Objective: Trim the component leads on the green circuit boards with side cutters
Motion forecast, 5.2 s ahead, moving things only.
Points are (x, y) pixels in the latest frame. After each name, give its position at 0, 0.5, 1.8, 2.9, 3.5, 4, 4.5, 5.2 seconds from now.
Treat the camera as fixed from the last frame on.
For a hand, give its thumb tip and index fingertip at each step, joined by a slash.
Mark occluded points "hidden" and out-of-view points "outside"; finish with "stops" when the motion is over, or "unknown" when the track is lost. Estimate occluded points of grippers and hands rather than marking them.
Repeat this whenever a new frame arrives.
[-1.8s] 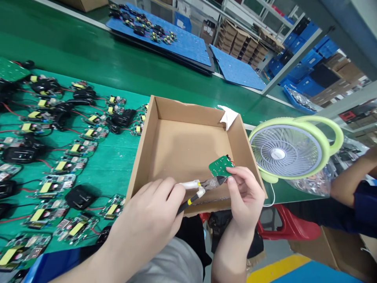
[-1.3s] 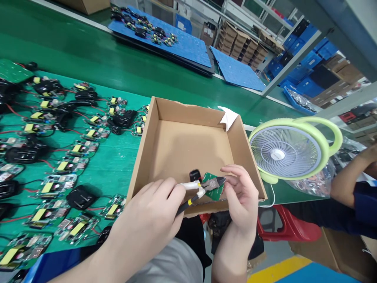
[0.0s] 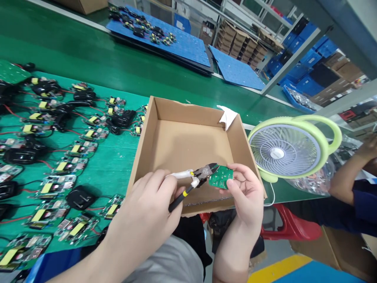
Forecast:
side cutters with black and white-taped handles: (195, 177) (195, 177) (197, 180) (199, 184) (199, 185) (197, 181) (199, 182) (199, 183)
green circuit board with black plug: (221, 178) (225, 175) (235, 176) (224, 174) stops
left hand: (173, 188)/(177, 195) (173, 189)/(178, 194) (174, 190)/(179, 195) (175, 194)/(180, 196) (170, 196)/(182, 197) (174, 191)/(179, 194) (174, 194)/(180, 195) (175, 195)/(181, 196)
right hand: (226, 177)/(228, 168) (221, 181)/(226, 165) (246, 169)/(238, 164) (231, 179)/(229, 171) (230, 179)/(228, 172) (236, 175)/(231, 169) (233, 177)/(231, 169) (231, 181)/(230, 173)

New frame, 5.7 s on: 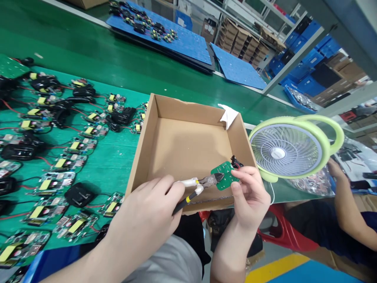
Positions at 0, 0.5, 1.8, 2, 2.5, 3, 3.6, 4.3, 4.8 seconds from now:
side cutters with black and white-taped handles: (200, 185) (199, 181) (197, 181) (197, 181) (201, 188) (203, 194) stops
green circuit board with black plug: (224, 175) (225, 175) (231, 179) (233, 176) (234, 178) (233, 184) stops
left hand: (171, 194)/(180, 199) (173, 193)/(176, 201) (173, 197)/(170, 205) (173, 197)/(171, 205) (175, 203)/(180, 204) (175, 202)/(182, 205) (174, 203)/(181, 205) (175, 203)/(180, 204) (177, 201)/(180, 206)
right hand: (231, 180)/(232, 172) (232, 180)/(233, 172) (247, 173)/(237, 169) (244, 181)/(238, 164) (240, 186)/(240, 163) (242, 193)/(237, 166) (242, 194)/(235, 167) (241, 195)/(237, 167) (240, 199)/(237, 169)

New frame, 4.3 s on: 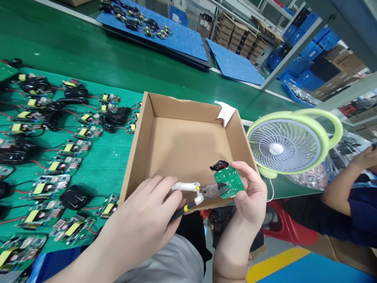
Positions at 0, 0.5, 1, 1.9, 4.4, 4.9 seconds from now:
side cutters with black and white-taped handles: (199, 193) (198, 194) (199, 195) (199, 197) (165, 149) hidden
green circuit board with black plug: (229, 182) (230, 182) (232, 185) (232, 186) (225, 151) hidden
left hand: (172, 203)/(178, 203) (174, 201)/(178, 206) (175, 201)/(186, 187) (168, 200)/(188, 189) (178, 153)/(178, 160) unknown
right hand: (237, 193)/(234, 165) (237, 197)/(234, 166) (238, 200)/(237, 167) (238, 203)/(236, 170) (228, 132)/(224, 136) unknown

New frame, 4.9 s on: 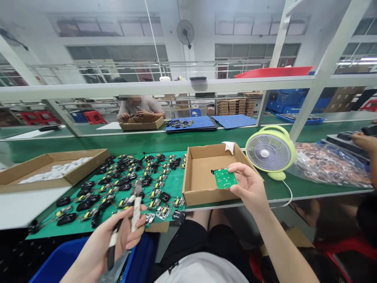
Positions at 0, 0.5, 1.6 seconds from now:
green circuit board with black plug: (225, 178) (209, 184) (194, 168)
right hand: (228, 186)/(229, 172) (209, 196)/(215, 179) (194, 173)/(201, 164)

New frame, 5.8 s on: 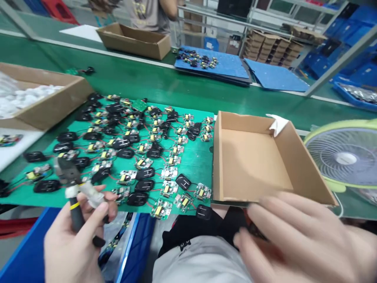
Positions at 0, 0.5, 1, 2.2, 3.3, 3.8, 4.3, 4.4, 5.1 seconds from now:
side cutters with black and white-taped handles: (75, 191) (106, 190) (111, 184) (238, 163) (161, 156) (168, 155) (229, 144) (270, 150) (310, 156)
green circuit board with black plug: (202, 192) hidden hidden (305, 173) hidden hidden hidden (292, 172) (350, 190)
left hand: (112, 199)/(102, 190) (121, 207)/(125, 192) (124, 202)/(117, 207) (237, 179)/(238, 186) (172, 174)/(179, 174) (181, 173)/(186, 169) (229, 178)/(240, 168) (240, 178)/(270, 167) (303, 166)/(304, 168)

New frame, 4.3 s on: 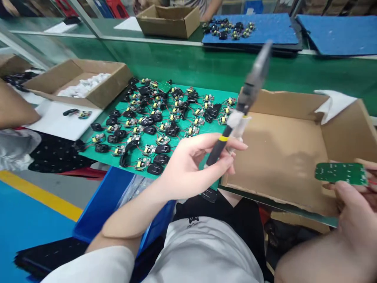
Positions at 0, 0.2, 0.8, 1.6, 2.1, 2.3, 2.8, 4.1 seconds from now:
side cutters with black and white-taped handles: (237, 119) (299, 131) outside outside outside outside outside (296, 157)
green circuit board with black plug: hidden (334, 170) outside outside outside outside outside (351, 177)
left hand: (231, 161)/(247, 150) (248, 164)/(292, 155) (363, 167)/(364, 170) (367, 161)/(374, 165) outside outside outside (272, 165)/(265, 160)

